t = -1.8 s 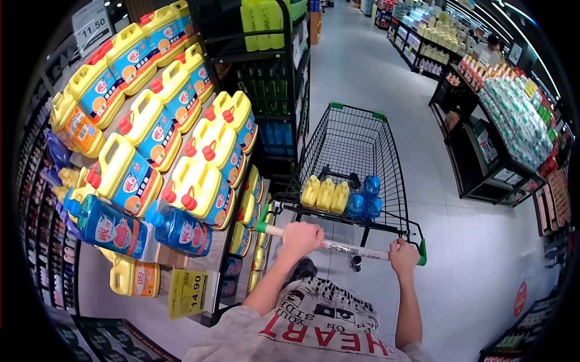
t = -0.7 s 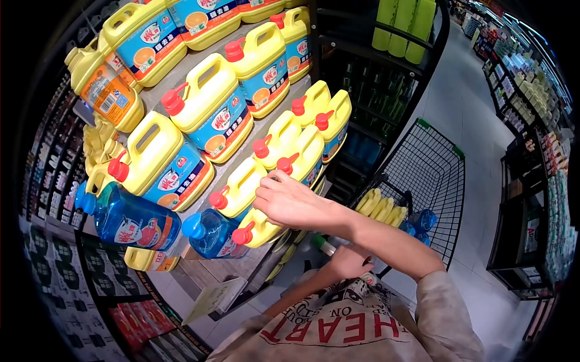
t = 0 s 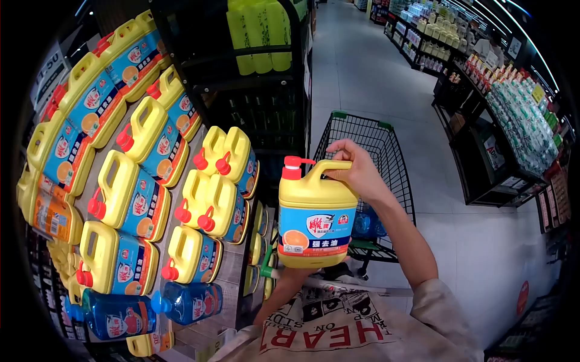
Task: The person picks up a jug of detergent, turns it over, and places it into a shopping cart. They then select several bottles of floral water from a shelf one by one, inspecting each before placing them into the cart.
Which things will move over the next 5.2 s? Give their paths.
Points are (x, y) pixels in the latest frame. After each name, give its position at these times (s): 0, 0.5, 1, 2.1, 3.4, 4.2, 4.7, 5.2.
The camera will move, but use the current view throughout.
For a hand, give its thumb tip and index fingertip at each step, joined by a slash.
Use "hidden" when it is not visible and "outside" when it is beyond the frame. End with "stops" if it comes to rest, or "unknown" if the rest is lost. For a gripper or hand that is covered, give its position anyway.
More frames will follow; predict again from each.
black wire shopping cart with green trim: (376, 176) (376, 176) (376, 176) (376, 176) (376, 176) (376, 176) (366, 185) (360, 176)
yellow detergent jug with red pump: (316, 215) (333, 201) (331, 212) (329, 210) (339, 220) (352, 207) (365, 168) (369, 191)
left hand: (333, 253)/(339, 246) (323, 209)/(346, 211) (310, 215)/(326, 212) (319, 193)/(333, 198) (329, 199)/(343, 202) (327, 199)/(337, 203) (350, 236)/(346, 231) (352, 228)/(349, 224)
right hand: (327, 173)/(328, 152) (360, 196)/(346, 195) (358, 202)/(347, 201) (354, 214)/(351, 199) (365, 215)/(364, 204) (362, 176)/(357, 178) (366, 166)/(368, 167) (369, 195)/(371, 195)

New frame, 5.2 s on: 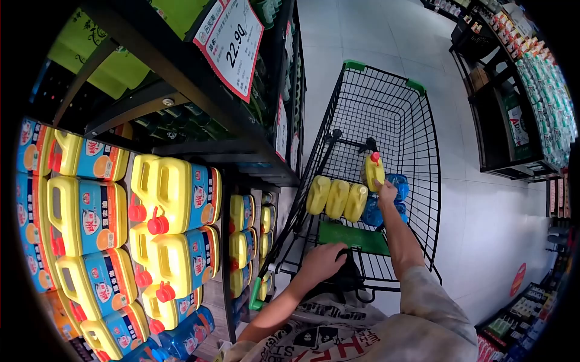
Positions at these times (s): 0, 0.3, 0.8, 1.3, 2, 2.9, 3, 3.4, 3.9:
black wire shopping cart with green trim: (362, 176) (365, 175) (369, 173) (365, 186) (390, 179) stops
yellow detergent jug with red pump: (374, 172) (378, 177) (381, 183) stops
yellow detergent jug with red pump: (188, 261) (188, 261) (188, 261) (188, 261) (234, 294) (346, 226) (346, 226) (343, 231) (343, 247)
left hand: (345, 256)/(342, 247) (346, 253)/(344, 244) (343, 256)/(343, 242) (327, 279)/(327, 266) (324, 268)/(322, 255) (318, 277)/(326, 247) (319, 269)/(328, 244) (306, 257)/(325, 245) (310, 254)/(334, 245)
right hand: (375, 180)/(377, 179) (378, 189)/(385, 193) (320, 221)/(317, 208) (160, 276)/(153, 274) (229, 338)/(198, 338) (395, 248)/(373, 238) (395, 249)/(371, 240) (389, 254)/(368, 245) (382, 281)/(365, 259)

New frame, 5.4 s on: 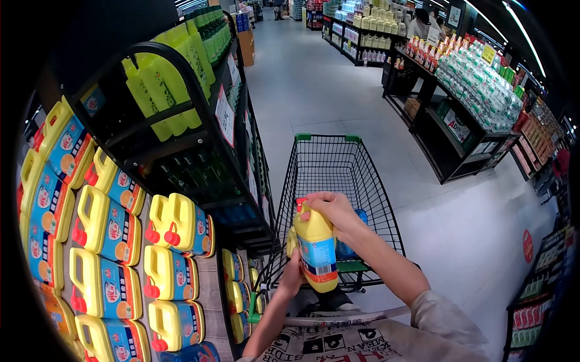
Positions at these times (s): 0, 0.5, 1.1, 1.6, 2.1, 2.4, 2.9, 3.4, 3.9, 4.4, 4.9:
black wire shopping cart with green trim: (335, 195) (328, 203) (324, 207) (325, 206) (323, 214) (326, 214) (327, 213) (333, 209) stops
yellow detergent jug with red pump: (316, 246) (320, 195) (326, 212) (327, 207) stops
yellow detergent jug with red pump: (191, 224) (191, 224) (191, 224) (191, 224) (191, 224) (189, 223) (197, 241) (281, 248) (303, 242) stops
left hand: (298, 249)/(313, 248) (322, 270)/(318, 263) (319, 269)/(318, 265) (315, 262)/(314, 258) (211, 255)/(192, 256) (205, 239)/(183, 244) (208, 254)/(192, 253) (261, 260)/(265, 251) (279, 249)/(281, 242) (275, 252)/(283, 245) (275, 252)/(284, 244)
right hand: (308, 199)/(306, 198) (316, 189)/(317, 190) (322, 214)/(325, 214) (325, 219)/(324, 217) (287, 281)/(284, 272) (290, 288)/(282, 273) (290, 289)/(283, 274) (320, 236)/(301, 236) (330, 238)/(316, 231) (326, 241)/(315, 234) (326, 253)/(317, 236)

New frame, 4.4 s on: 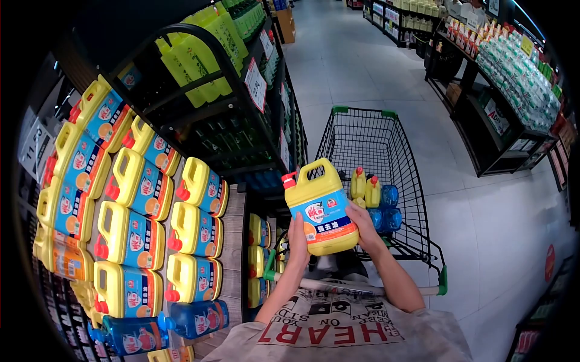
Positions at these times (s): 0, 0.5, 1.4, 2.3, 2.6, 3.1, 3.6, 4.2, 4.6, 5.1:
black wire shopping cart with green trim: (365, 184) (365, 184) (365, 184) (365, 184) (365, 184) (353, 180) (362, 161) (375, 138) (375, 123) (361, 106)
yellow detergent jug with red pump: (322, 208) (322, 210) (326, 231) (344, 202) (341, 172) (348, 178) (330, 98) stops
left hand: (296, 215)/(306, 210) (297, 215)/(307, 210) (297, 221)/(316, 216) (311, 215)/(315, 207) (319, 249)/(314, 238) (326, 252)/(326, 246) (335, 228)/(331, 222) (351, 182)/(346, 180) (362, 158)/(355, 157) (357, 133)/(352, 130)
right hand: (346, 209)/(337, 201) (343, 220)/(338, 203) (334, 221)/(330, 206) (329, 158)/(333, 151) (330, 152)/(333, 153) (342, 178)/(342, 177) (360, 179)/(360, 177) (416, 197)/(411, 193) (417, 167)/(413, 168) (408, 136)/(406, 137)

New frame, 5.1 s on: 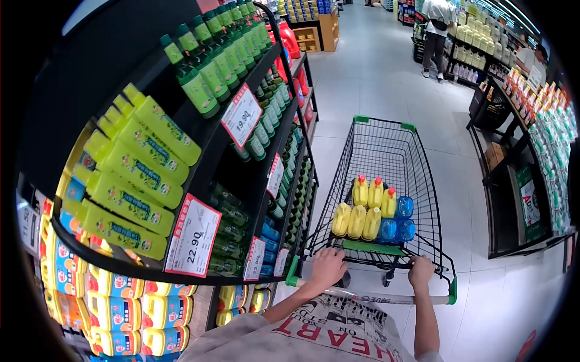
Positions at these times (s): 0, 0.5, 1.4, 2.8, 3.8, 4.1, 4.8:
black wire shopping cart with green trim: (376, 195) (369, 169) (359, 162) (365, 167) stops
green floral water spray bottle: hidden (231, 204) (235, 217) (326, 192) (328, 194) stops
left hand: (346, 264)/(342, 257) (342, 223)/(338, 218) (336, 206)/(332, 203) (316, 191)/(335, 196) (342, 209)/(336, 200) (340, 206)/(339, 199) (321, 197)/(336, 199)
right hand: (414, 266)/(410, 265) (414, 228)/(409, 226) (229, 214)/(222, 196) (334, 160)/(324, 166) (333, 165)/(326, 173) stops

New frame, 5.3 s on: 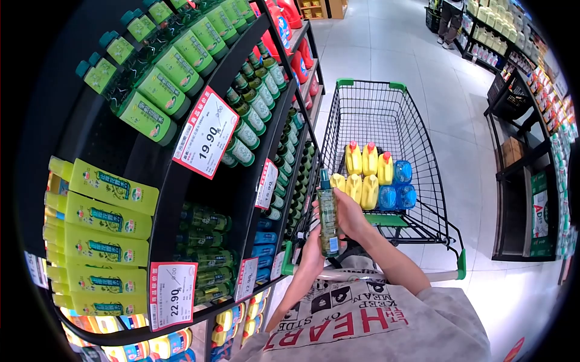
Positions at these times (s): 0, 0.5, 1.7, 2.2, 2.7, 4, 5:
green floral water spray bottle: (328, 215) (327, 199) (340, 210) (344, 209) (349, 209) (349, 209) hidden
green floral water spray bottle: (203, 239) (203, 239) (203, 239) (203, 239) (214, 257) (306, 210) (319, 206)
left hand: (318, 224)/(336, 224) (303, 225)/(325, 224) (314, 227)/(324, 226) (319, 228)/(326, 227) (322, 228)/(327, 225) (298, 222)/(319, 222) (327, 240)/(320, 226)
right hand: (337, 188)/(319, 192) (340, 182)/(320, 185) (344, 217)/(338, 205) (235, 232)/(230, 221) (214, 267)/(206, 250) (314, 195)/(305, 198) (325, 186)/(310, 194)

